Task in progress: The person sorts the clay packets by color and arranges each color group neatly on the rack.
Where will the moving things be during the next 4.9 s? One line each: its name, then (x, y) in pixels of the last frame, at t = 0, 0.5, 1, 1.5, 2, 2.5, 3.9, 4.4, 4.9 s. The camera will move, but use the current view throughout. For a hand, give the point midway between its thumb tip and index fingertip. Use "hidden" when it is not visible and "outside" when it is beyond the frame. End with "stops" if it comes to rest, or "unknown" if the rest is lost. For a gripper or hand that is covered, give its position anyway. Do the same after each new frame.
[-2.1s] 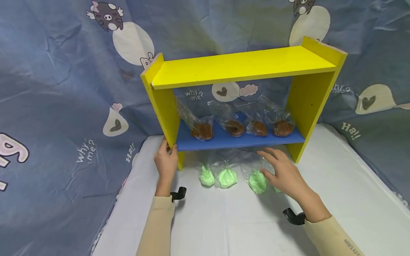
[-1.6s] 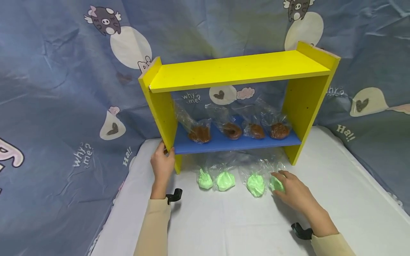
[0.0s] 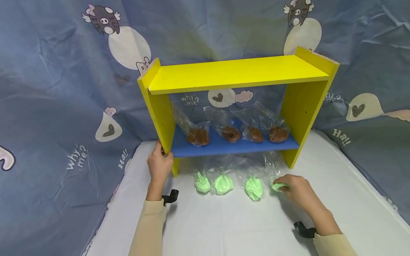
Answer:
green clay packet: (279, 186) (300, 181) (324, 151) (335, 80) (304, 65) (289, 70) (293, 68) stops
right hand: (272, 187) (294, 181) (321, 151) (341, 74) (303, 59) (276, 68) (266, 125) (250, 159) (241, 182)

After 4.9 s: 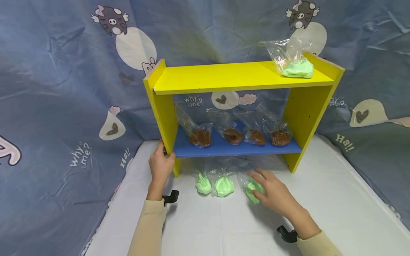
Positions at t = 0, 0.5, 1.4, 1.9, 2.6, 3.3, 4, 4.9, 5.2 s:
green clay packet: (254, 191) (252, 190) (251, 193) (252, 193) (259, 185) (277, 111) (262, 71) (254, 67) (253, 68)
right hand: (245, 182) (245, 193) (245, 196) (248, 196) (258, 185) (284, 113) (257, 67) (244, 66) (244, 65)

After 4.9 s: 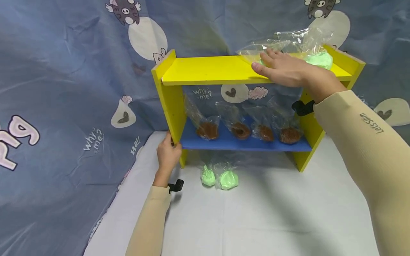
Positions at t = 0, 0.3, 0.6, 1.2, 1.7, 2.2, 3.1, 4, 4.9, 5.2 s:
green clay packet: (264, 60) (263, 61) (274, 62) stops
green clay packet: (208, 177) (208, 177) (208, 177) (208, 177) (208, 177) (208, 177) (212, 178) (201, 164) (156, 67) (161, 35)
left hand: (173, 139) (173, 138) (173, 138) (173, 137) (174, 140) (205, 166) (210, 179) (202, 162) (152, 56) (152, 30)
right hand: (254, 58) (254, 57) (252, 63) (266, 106) (289, 128) (284, 153) (279, 158) stops

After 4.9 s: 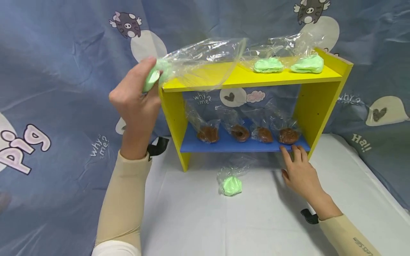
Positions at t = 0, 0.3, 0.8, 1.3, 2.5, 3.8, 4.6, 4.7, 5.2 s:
green clay packet: (157, 73) (161, 45) (186, 70) (186, 71) (185, 76) stops
green clay packet: (232, 186) (232, 186) (232, 186) (232, 186) (232, 186) (234, 186) (235, 184) (233, 182) (228, 177)
left hand: (153, 64) (153, 41) (196, 74) (203, 68) (204, 135) (234, 185) (230, 184) (229, 182) (223, 179)

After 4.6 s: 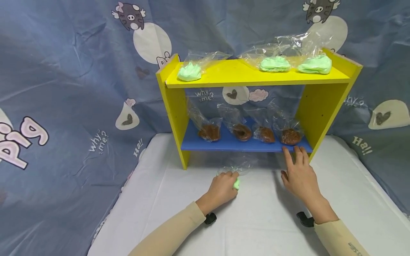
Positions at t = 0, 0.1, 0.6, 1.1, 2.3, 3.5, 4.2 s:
green clay packet: (236, 183) (235, 181) (230, 176) (225, 162) (219, 56) (234, 71) (232, 71)
left hand: (231, 182) (230, 181) (224, 178) (228, 158) (210, 50) (237, 80) (233, 80)

